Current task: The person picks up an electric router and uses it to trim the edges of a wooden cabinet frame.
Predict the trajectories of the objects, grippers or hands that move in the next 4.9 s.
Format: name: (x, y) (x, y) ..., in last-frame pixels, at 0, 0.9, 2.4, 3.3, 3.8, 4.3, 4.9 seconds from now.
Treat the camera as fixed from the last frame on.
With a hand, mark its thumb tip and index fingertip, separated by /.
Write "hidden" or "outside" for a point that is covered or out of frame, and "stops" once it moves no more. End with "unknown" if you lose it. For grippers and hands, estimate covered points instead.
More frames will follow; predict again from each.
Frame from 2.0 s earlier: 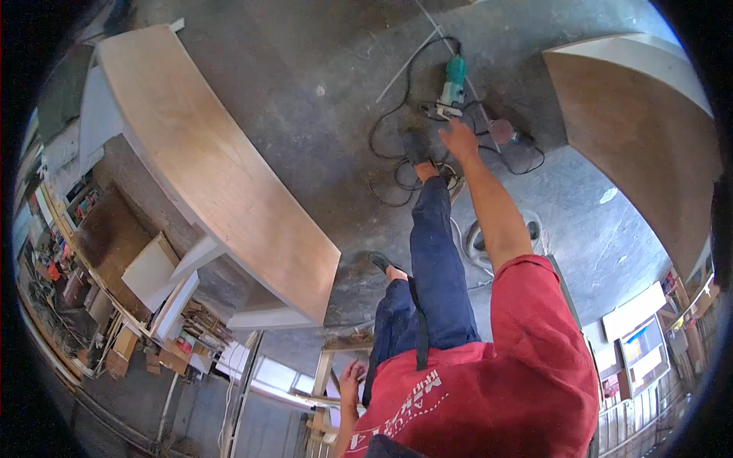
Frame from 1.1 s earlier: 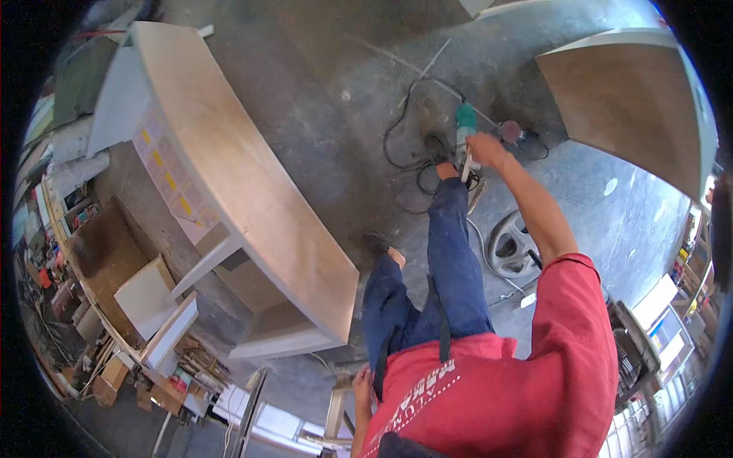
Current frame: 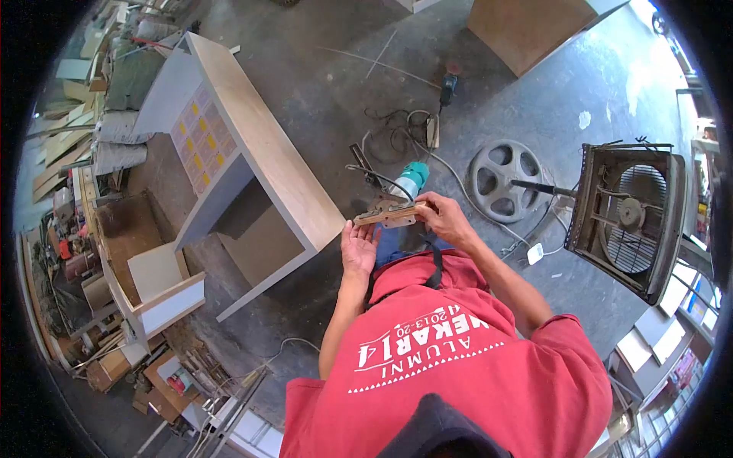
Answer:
teal electric trim router with wooden guide: (403, 192) (382, 198) (204, 298) (193, 360) (214, 340) (238, 318) (265, 316)
left hand: (350, 221)/(362, 216) (367, 213)/(372, 224) (168, 371)/(169, 351) (167, 435)/(159, 416) unknown
right hand: (420, 205)/(418, 201) (385, 156)/(383, 168) (467, 150)/(476, 139) (465, 37)/(465, 38) unknown

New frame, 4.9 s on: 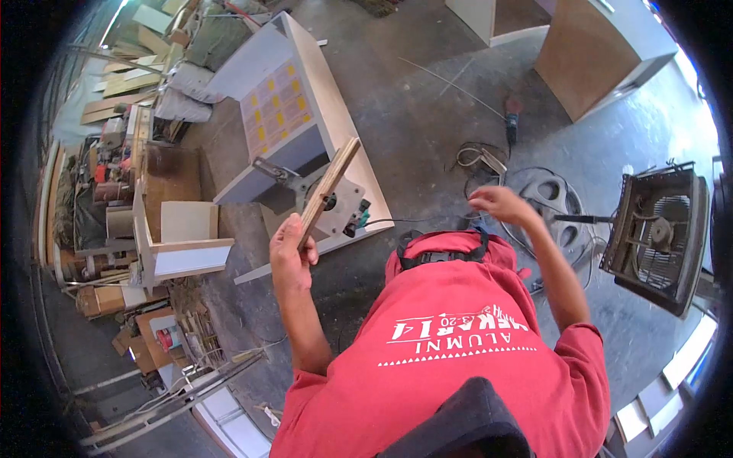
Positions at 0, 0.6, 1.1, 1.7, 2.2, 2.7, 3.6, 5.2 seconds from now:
teal electric trim router with wooden guide: (338, 206) (410, 125) (424, 79) (417, 113) (451, 132) (473, 146) (441, 143) hidden
left hand: (289, 215)/(301, 225) (302, 164)/(349, 169) (331, 169)/(368, 167) (374, 216)/(398, 222) (264, 399)/(272, 425) (168, 433)/(195, 447) outside unknown
right hand: (474, 204)/(474, 201) (441, 159)/(399, 141) (456, 91)/(432, 46) (429, 93)/(407, 99) (484, 124)/(468, 129) (495, 124)/(478, 127) (448, 122)/(436, 129) unknown

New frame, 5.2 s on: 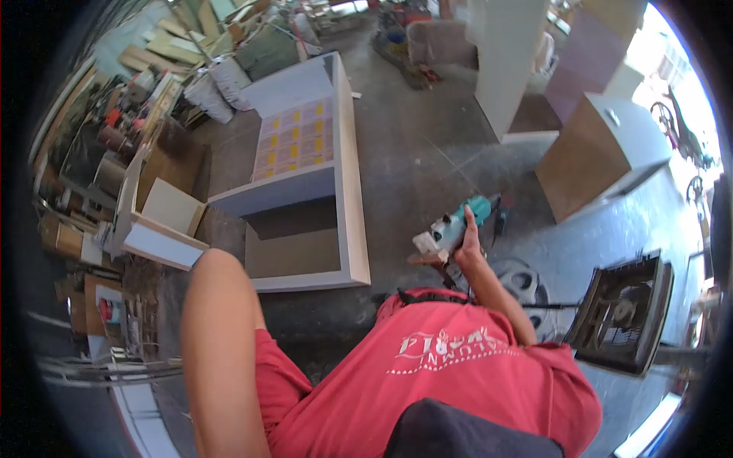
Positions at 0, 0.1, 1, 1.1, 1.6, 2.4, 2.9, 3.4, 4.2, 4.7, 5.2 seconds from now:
teal electric trim router with wooden guide: hidden (454, 226) (460, 225) (459, 224) (480, 196) (463, 208) (455, 196) (453, 243) (407, 271) (382, 245) (390, 250)

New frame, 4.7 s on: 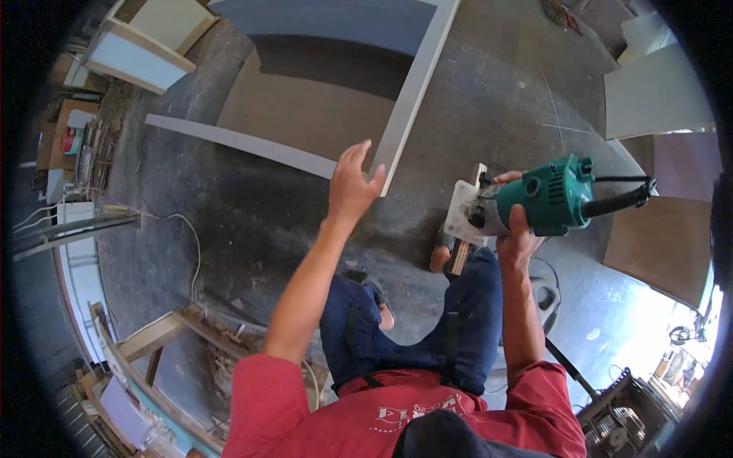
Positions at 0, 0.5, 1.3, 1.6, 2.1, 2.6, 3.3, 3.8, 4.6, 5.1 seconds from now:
teal electric trim router with wooden guide: (527, 205) (499, 204) (429, 173) (422, 179) (418, 181) (421, 181) (473, 159) (447, 155) (441, 193) (383, 167)
left hand: (379, 166)/(366, 140) (392, 161)/(382, 138) (319, 133)/(314, 122) (323, 134)/(317, 126) (318, 139)/(312, 137) (319, 143)/(312, 140) (328, 147)/(324, 139) (342, 122)/(334, 104) (262, 113)/(254, 100) (270, 117)/(266, 106)
right hand: (514, 206)/(522, 176) (491, 202)/(494, 185) (419, 165)/(431, 149) (410, 173)/(428, 150) (408, 177)/(424, 155) (411, 177)/(425, 154) (479, 151)/(489, 135) (441, 146)/(462, 135) (429, 185)/(444, 171) (369, 161)/(387, 145)

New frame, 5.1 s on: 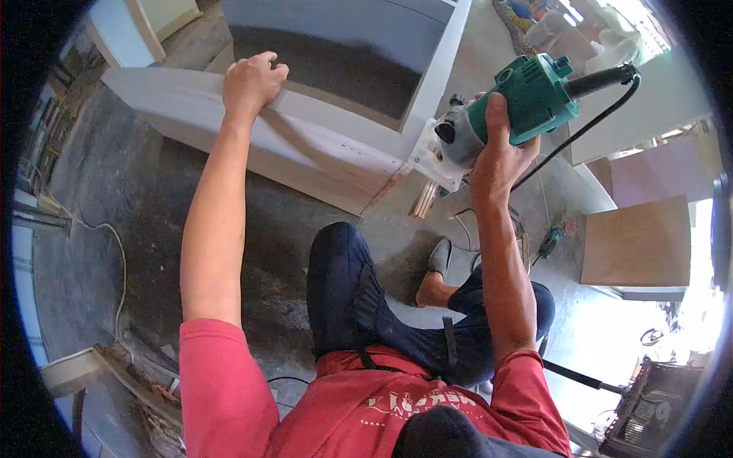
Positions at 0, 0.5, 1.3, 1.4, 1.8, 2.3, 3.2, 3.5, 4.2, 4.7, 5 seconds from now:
teal electric trim router with wooden guide: (502, 117) (478, 106) (482, 60) (481, 58) (477, 95) (471, 134) (469, 130) (465, 140) (488, 58) (487, 40) (537, 89)
left hand: (278, 65)/(271, 55) (282, 72)/(280, 75) (283, 74)/(279, 76) (282, 74)/(277, 75) (281, 76)/(276, 79) (283, 75)/(273, 79) (282, 75)/(270, 79) (280, 75)/(268, 77) (284, 69)/(277, 73) (293, 82)/(283, 80) (293, 77)/(285, 75)
right hand: (496, 98)/(504, 92) (472, 86)/(483, 80) (481, 41)/(487, 39) (481, 38)/(488, 36) (476, 72)/(481, 68) (473, 112)/(475, 101) (469, 104)/(473, 95) (468, 114)/(472, 102) (490, 39)/(493, 36) (491, 26)/(495, 23) (553, 65)/(552, 67)

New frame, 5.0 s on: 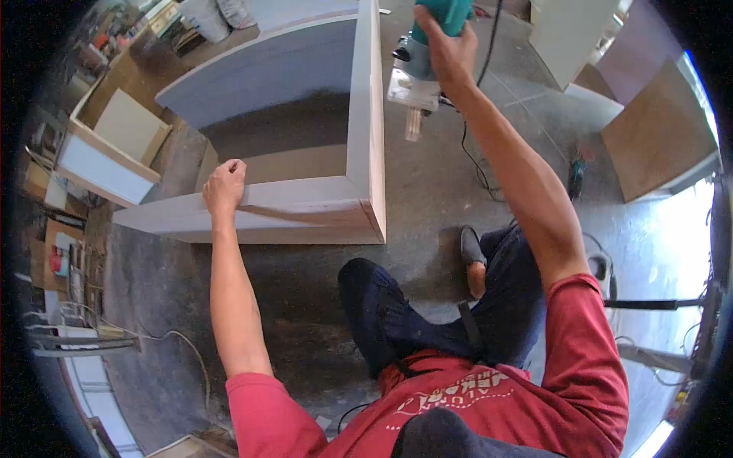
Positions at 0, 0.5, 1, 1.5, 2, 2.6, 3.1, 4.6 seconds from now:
teal electric trim router with wooden guide: (427, 46) (531, 113) (518, 113) (535, 110) (427, 96) (366, 96) (350, 99) (363, 5)
left hand: (241, 163)/(237, 162) (368, 126)/(354, 99) (359, 100)/(349, 96) (255, 159)/(249, 153) (249, 164)/(242, 158) (250, 165)/(248, 167) stops
right hand: (420, 14)/(428, 14) (545, 74)/(535, 77) (526, 77)/(517, 74) (588, 87)/(544, 67) (414, 75)/(421, 67) (339, 88)/(361, 70) (323, 92)/(346, 73) outside

